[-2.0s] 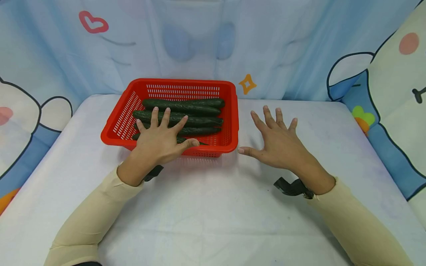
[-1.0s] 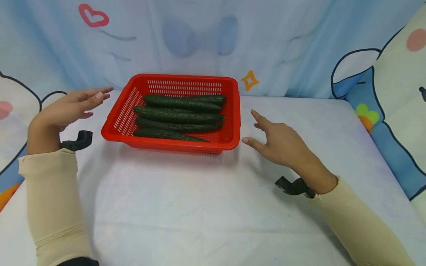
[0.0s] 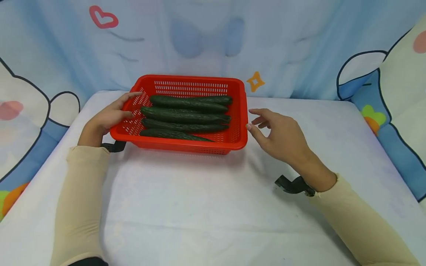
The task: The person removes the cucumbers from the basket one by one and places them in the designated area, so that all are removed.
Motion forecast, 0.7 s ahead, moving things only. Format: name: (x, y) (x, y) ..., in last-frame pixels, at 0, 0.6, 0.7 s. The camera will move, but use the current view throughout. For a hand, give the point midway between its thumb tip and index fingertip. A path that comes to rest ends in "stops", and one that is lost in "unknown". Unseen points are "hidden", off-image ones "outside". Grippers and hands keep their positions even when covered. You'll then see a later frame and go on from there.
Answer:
right hand: (259, 120) (211, 109) (207, 109)

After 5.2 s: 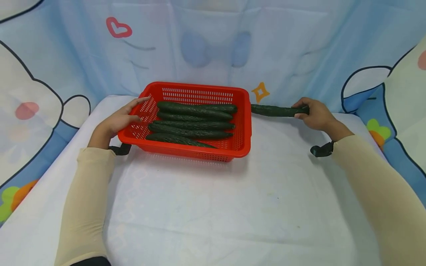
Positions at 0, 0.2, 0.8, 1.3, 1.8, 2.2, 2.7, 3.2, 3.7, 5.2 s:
dark green cucumber: (180, 140) (180, 140) (180, 140) (180, 140) (180, 140) (180, 140) (180, 140) (180, 140) (180, 139) (184, 132)
right hand: (303, 111) (299, 114) (297, 117) (293, 116) (289, 110) (261, 104) (217, 140) (214, 146) (214, 146) (206, 131)

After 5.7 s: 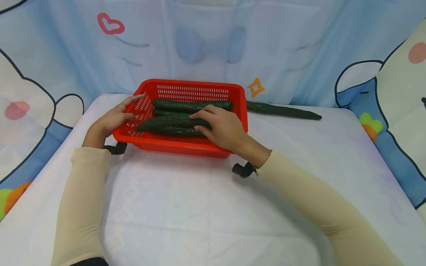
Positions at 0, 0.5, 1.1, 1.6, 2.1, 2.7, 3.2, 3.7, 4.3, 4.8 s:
dark green cucumber: (181, 122) (183, 121) (189, 120) (194, 127) (202, 129) (233, 113) (271, 105) (297, 99) (285, 110) (285, 113)
right hand: (205, 124) (212, 125) (220, 126) (228, 133) (233, 136) (260, 120) (296, 112) (317, 107) (302, 116) (301, 118)

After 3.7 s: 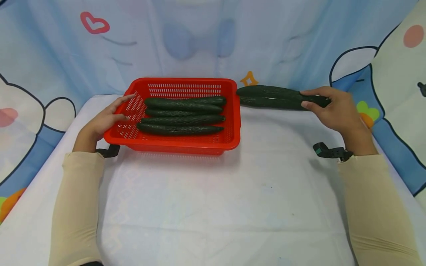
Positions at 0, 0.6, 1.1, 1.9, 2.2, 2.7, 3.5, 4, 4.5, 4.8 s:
dark green cucumber: (284, 93) (274, 104) (274, 108) (272, 109) stops
right hand: (311, 99) (297, 109) (296, 110) (296, 113) (297, 112) (295, 104) (245, 112) (216, 129) (213, 133) (212, 133)

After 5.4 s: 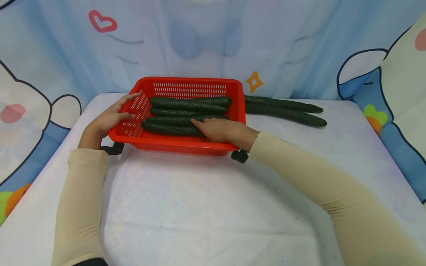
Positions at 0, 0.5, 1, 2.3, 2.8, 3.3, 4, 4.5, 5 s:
dark green cucumber: (184, 131) (183, 133) (183, 133) (185, 128) (187, 124) (187, 121) (192, 112) (207, 114) (233, 116)
right hand: (209, 131) (208, 135) (208, 133) (203, 129) (199, 126) (198, 121) (210, 114) (234, 119) (260, 121)

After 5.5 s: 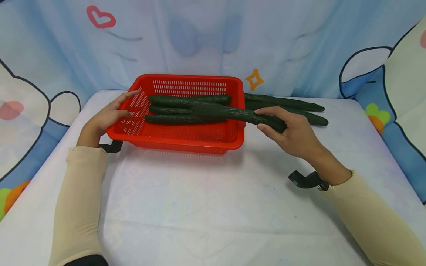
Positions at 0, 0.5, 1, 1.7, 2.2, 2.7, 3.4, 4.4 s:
dark green cucumber: (240, 115) (263, 105) (302, 92) (279, 111) (281, 113) (282, 116) stops
right hand: (270, 120) (292, 112) (328, 98) (302, 115) (307, 117) (308, 119) stops

